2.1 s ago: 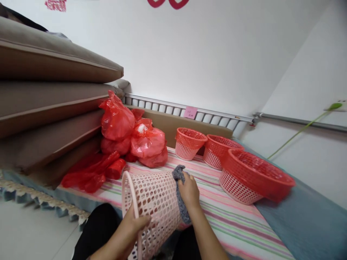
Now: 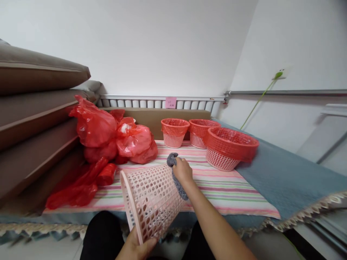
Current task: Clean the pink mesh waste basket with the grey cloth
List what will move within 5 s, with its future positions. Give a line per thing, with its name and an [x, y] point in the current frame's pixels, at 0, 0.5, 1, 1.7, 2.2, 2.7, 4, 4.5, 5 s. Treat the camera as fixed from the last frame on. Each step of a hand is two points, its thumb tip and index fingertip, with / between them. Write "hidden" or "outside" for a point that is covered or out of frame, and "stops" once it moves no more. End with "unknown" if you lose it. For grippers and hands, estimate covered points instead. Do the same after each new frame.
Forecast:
pink mesh waste basket: [153, 199] [160, 197] [157, 199] [150, 192] [150, 193] [151, 193] [153, 197] stops
grey cloth: [175, 172] [131, 192] [182, 175] [176, 178] [128, 190] [170, 166] [173, 168] [119, 190] [169, 165]
left hand: [155, 231]/[155, 205] [150, 213]/[149, 196] [153, 223]/[151, 205] [155, 212]/[150, 189] unknown
right hand: [177, 165]/[176, 160] [138, 189]/[134, 178] [181, 164]/[181, 160] [174, 165]/[174, 162] [132, 198]/[130, 186] [171, 164]/[172, 159] [173, 162]/[174, 159] [126, 196]/[126, 188] [172, 161]/[172, 158]

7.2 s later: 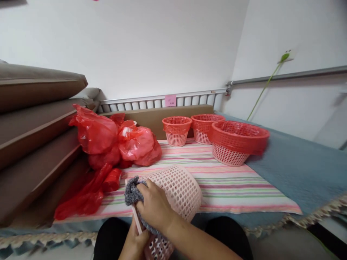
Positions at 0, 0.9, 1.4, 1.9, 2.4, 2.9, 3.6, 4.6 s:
grey cloth: [133, 194] [128, 187] [185, 176] [193, 175] [157, 184] [142, 194] [189, 173] [170, 176]
left hand: [154, 223]/[143, 202] [156, 229]/[151, 217] [164, 238]/[161, 211] [158, 214]/[153, 188] [166, 227]/[163, 208] unknown
right hand: [140, 199]/[138, 191] [129, 193]/[135, 188] [181, 165]/[181, 163] [191, 165]/[192, 160] [158, 183]/[158, 177] [150, 203]/[144, 191] [187, 161]/[188, 159] [171, 173]/[169, 167]

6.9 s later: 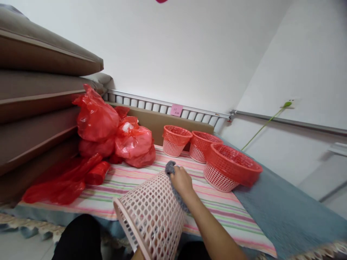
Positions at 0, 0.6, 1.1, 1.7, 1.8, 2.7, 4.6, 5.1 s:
pink mesh waste basket: [153, 214] [156, 211] [157, 208] [164, 206] [164, 208] [158, 214] hidden [164, 212]
grey cloth: [172, 178] [188, 189] [184, 192] [139, 193] [143, 194] [159, 186] [175, 185] [197, 196]
left hand: outside/[166, 229] [160, 248]/[164, 209] [163, 244]/[164, 209] [161, 244]/[160, 230] [163, 248]/[163, 231] [154, 221]/[149, 195] unknown
right hand: [172, 174]/[173, 170] [187, 172]/[190, 168] [182, 180]/[182, 177] [143, 200]/[139, 190] [146, 199]/[142, 189] [163, 187]/[162, 182] [178, 182]/[177, 177] [196, 182]/[197, 181]

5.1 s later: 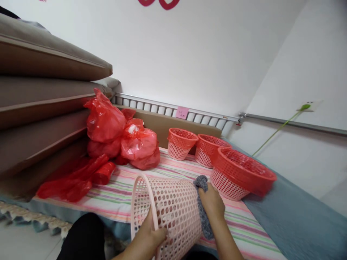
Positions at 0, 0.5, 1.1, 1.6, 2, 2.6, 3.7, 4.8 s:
grey cloth: [202, 201] [164, 190] [196, 195] [188, 184] [153, 182] [195, 191] [197, 197] [189, 185]
left hand: [169, 232]/[168, 200] [165, 235]/[162, 201] [167, 250]/[165, 207] [168, 250]/[167, 210] [165, 250]/[164, 216] [166, 249]/[163, 210] unknown
right hand: [202, 187]/[203, 186] [167, 191]/[165, 185] [195, 182]/[195, 179] [185, 176]/[189, 177] [150, 187]/[153, 179] [195, 186]/[194, 179] [195, 186]/[196, 180] [188, 176]/[189, 172]

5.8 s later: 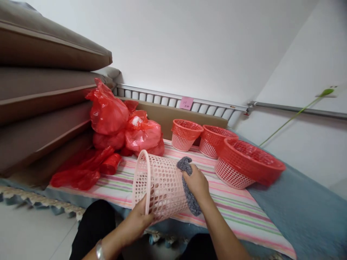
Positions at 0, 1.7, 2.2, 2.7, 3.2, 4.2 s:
pink mesh waste basket: [161, 186] [163, 195] [167, 197] [160, 204] [167, 197] [162, 206]
grey cloth: [188, 182] [187, 171] [140, 186] [186, 173] [133, 177] [163, 165]
left hand: [162, 213]/[159, 185] [162, 205]/[151, 186] [153, 218]/[147, 203] [159, 229]/[156, 205] [156, 228]/[153, 215] [166, 236]/[161, 215]
right hand: [185, 171]/[188, 167] [189, 176]/[191, 171] [142, 201]/[142, 184] [191, 171]/[192, 166] [138, 188]/[140, 181] [164, 171]/[168, 168]

